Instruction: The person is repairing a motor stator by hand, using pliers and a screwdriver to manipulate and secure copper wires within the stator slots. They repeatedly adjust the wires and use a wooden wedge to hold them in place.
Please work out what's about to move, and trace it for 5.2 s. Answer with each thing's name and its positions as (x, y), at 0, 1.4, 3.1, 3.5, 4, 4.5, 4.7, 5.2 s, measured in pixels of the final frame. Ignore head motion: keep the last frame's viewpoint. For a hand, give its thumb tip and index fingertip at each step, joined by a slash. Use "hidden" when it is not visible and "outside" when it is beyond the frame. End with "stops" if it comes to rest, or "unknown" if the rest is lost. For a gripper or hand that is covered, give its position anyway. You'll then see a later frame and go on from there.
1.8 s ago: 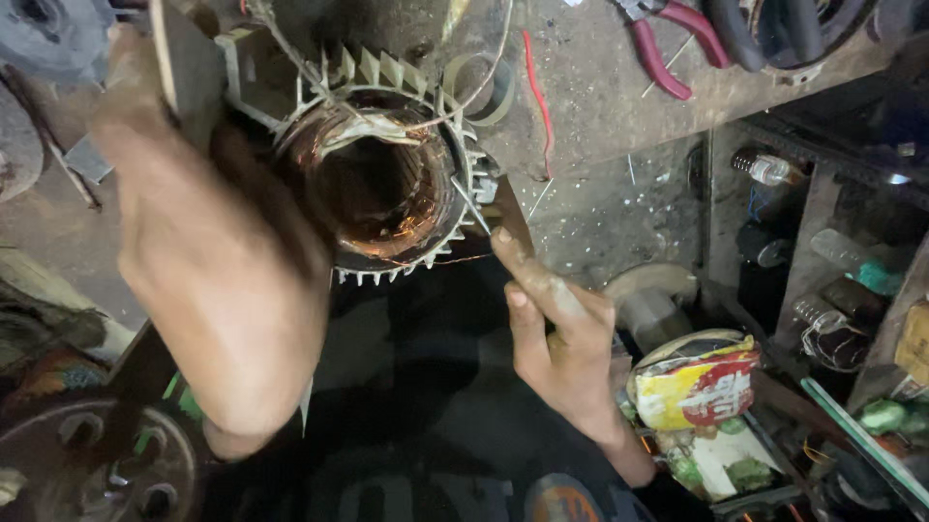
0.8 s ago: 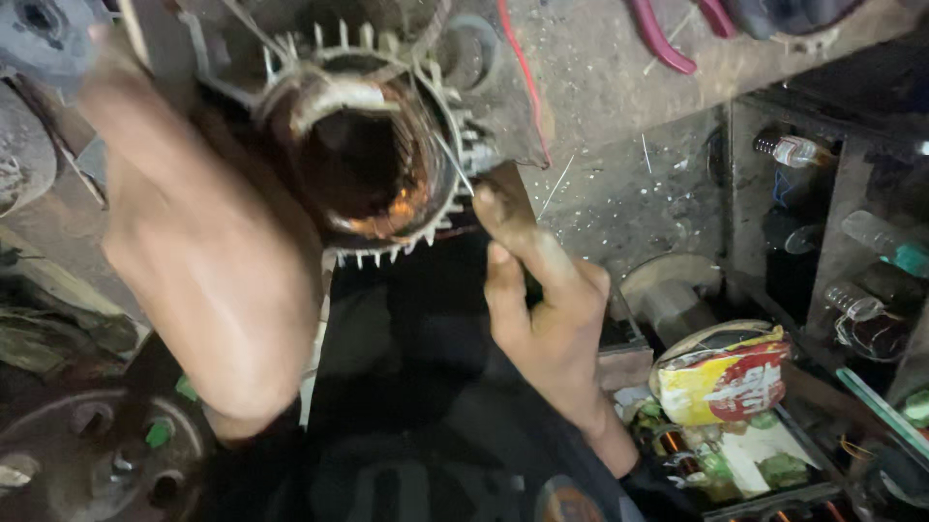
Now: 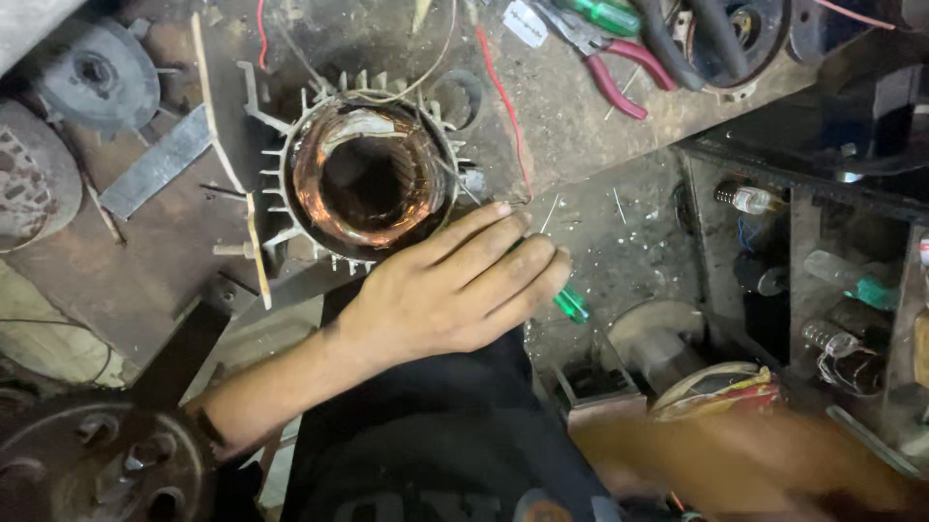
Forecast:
finned motor stator with copper windings: (366, 177) (377, 178) (341, 140) (350, 141) (337, 150) (337, 146) (341, 154) (345, 154)
small green-handled screwdriver: (528, 249) (468, 227) (450, 198) (509, 156) (575, 108) (516, 88) stops
left hand: (522, 279)/(547, 251) (281, 205)/(289, 150) (244, 150)/(236, 142) (247, 133)/(249, 64) (326, 212)/(346, 150) (345, 195)/(341, 148) (345, 205)/(338, 163) (369, 216)/(362, 175)
right hand: (737, 394)/(775, 343) (490, 237)/(480, 222) (445, 174)/(466, 164) (450, 135)/(464, 127) (575, 115)/(594, 88) (566, 70)/(574, 61) (597, 36)/(606, 11) (523, 48)/(509, 16)

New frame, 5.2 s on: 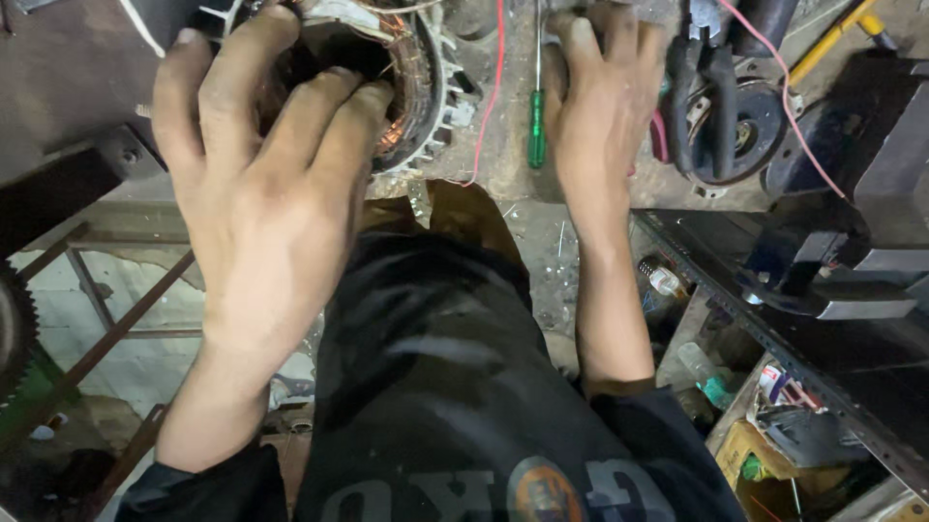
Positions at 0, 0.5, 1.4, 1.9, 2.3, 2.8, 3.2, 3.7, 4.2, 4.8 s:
finned motor stator with copper windings: (341, 80) (339, 72) (289, 24) (316, 46) (319, 33) (311, 26) (330, 46) (320, 35) (321, 29) (333, 31)
razor blade: hidden hidden (450, 130) (425, 112) hidden hidden hidden (445, 150) (434, 144) hidden
left hand: (341, 157)/(352, 113) (348, 154)/(361, 103) (347, 39)/outside (297, 84)/(282, 6) (339, 113)/(316, 32) (366, 107)/(344, 22) (332, 141)/(349, 80) (309, 102)/(322, 10) (308, 113)/(336, 36) (345, 120)/(335, 56)
right hand: (556, 62)/(558, 25) (555, 58)/(575, 12) (464, 163)/(485, 141) (460, 155)/(474, 164) (466, 157)/(478, 171) (463, 170)/(474, 175) (458, 164)/(465, 175) (482, 194)/(494, 194) (470, 191)/(475, 207) (479, 186)/(492, 196)

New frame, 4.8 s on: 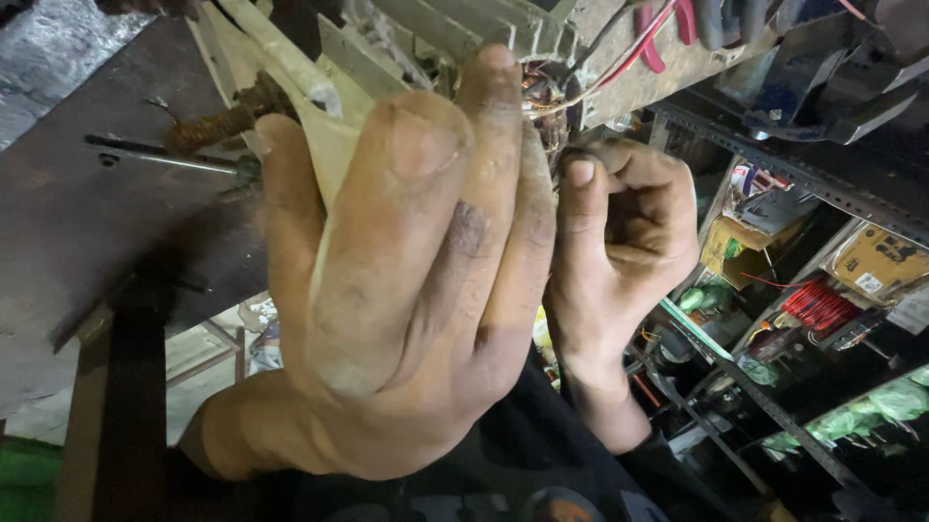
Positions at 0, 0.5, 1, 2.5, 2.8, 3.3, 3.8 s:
finned motor stator with copper windings: (443, 94) (441, 97) (442, 96) (448, 115) (499, 157) (498, 131) (490, 135)
razor blade: hidden hidden hidden (615, 137) (577, 30) stops
red-handled needle-nose pliers: (660, 20) (660, 20) (660, 20) (660, 20) (660, 20) outside (696, 0)
left hand: (487, 185)/(465, 127) (541, 234)/(531, 162) (467, 183)/(397, 107) (475, 193)/(484, 127) (557, 175)/(569, 140) (510, 137)/(526, 49) (487, 161)/(516, 69)
right hand: (585, 170)/(599, 173) (587, 171)/(601, 191) (585, 178)/(597, 192) (617, 105)/(625, 107) outside (625, 9)/outside outside

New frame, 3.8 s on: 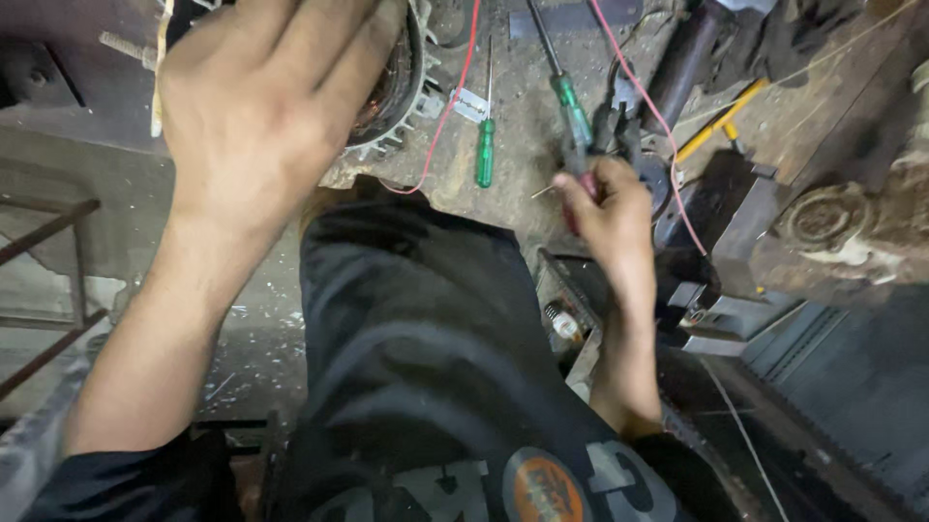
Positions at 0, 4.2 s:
finned motor stator with copper windings: (337, 61) (343, 90)
red-handled needle-nose pliers: (579, 177) (502, 149)
left hand: (332, 88)/(367, 22) (380, 89)/(397, 80)
right hand: (561, 179)/(584, 191) (543, 184)/(567, 210)

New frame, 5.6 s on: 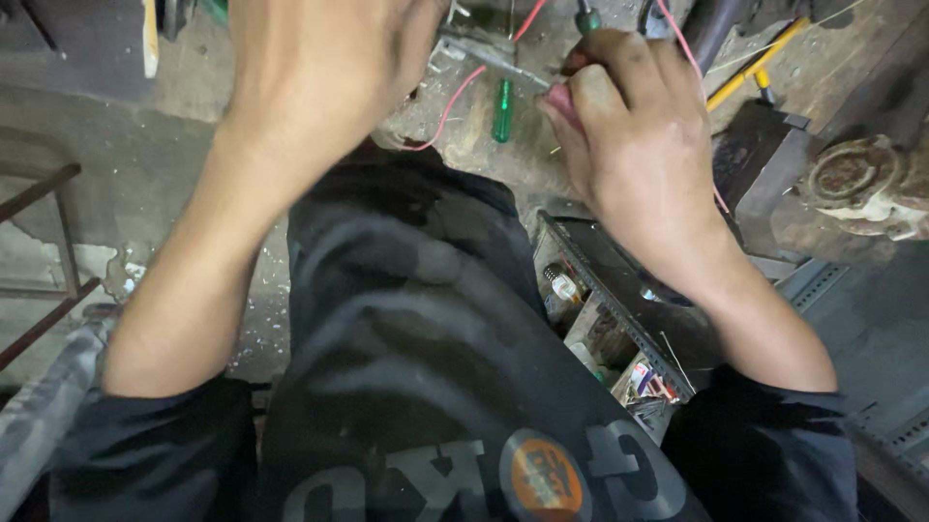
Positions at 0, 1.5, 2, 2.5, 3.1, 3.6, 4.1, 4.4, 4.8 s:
finned motor stator with copper windings: (370, 15) hidden hidden hidden outside outside outside outside outside
red-handled needle-nose pliers: (549, 90) (562, 77) (538, 94) (599, 89) outside outside outside (594, 9) (594, 9)
right hand: (557, 110)/(583, 91) (557, 107)/(592, 82) (507, 119)/(539, 116) (578, 115)/(594, 108) outside unknown

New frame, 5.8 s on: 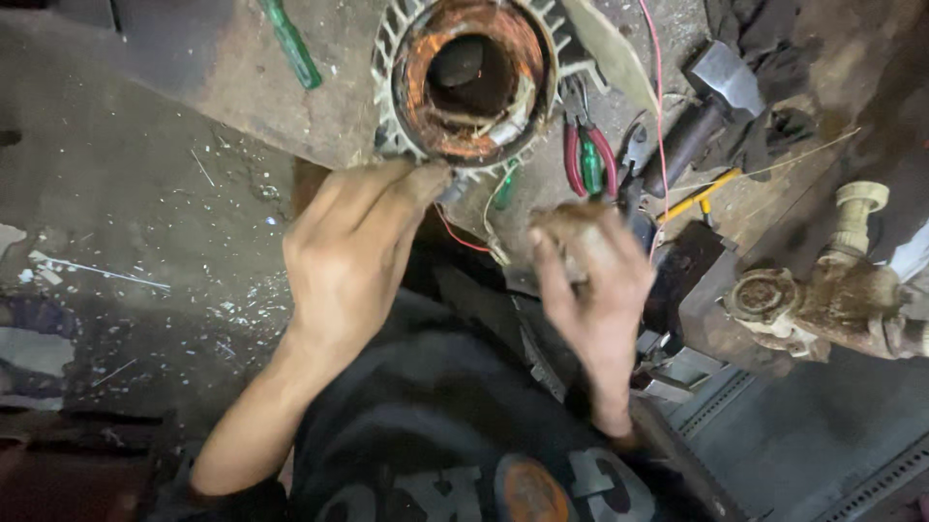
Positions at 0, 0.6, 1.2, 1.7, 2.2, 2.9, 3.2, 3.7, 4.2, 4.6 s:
finned motor stator with copper windings: (472, 78) (469, 102) (457, 111) (463, 110) (466, 97) (472, 100) (470, 93) (470, 89) (458, 96) (452, 103)
left hand: (424, 200)/(429, 169) (406, 199)/(405, 178) (427, 207)/(439, 167) (445, 207)/(432, 176) (419, 224)/(410, 204) (413, 232)/(414, 190) (421, 218)/(425, 194) (424, 205)/(436, 164) (406, 204)/(418, 170) (413, 212)/(400, 176)
right hand: (534, 228)/(536, 218) (475, 270)/(487, 229) (461, 230)/(454, 246) (470, 212)/(468, 215) (449, 214)/(452, 188) (450, 212)/(462, 186) (453, 213)/(462, 179) (477, 208)/(480, 182) (607, 195)/(617, 192) (553, 198)/(547, 187)

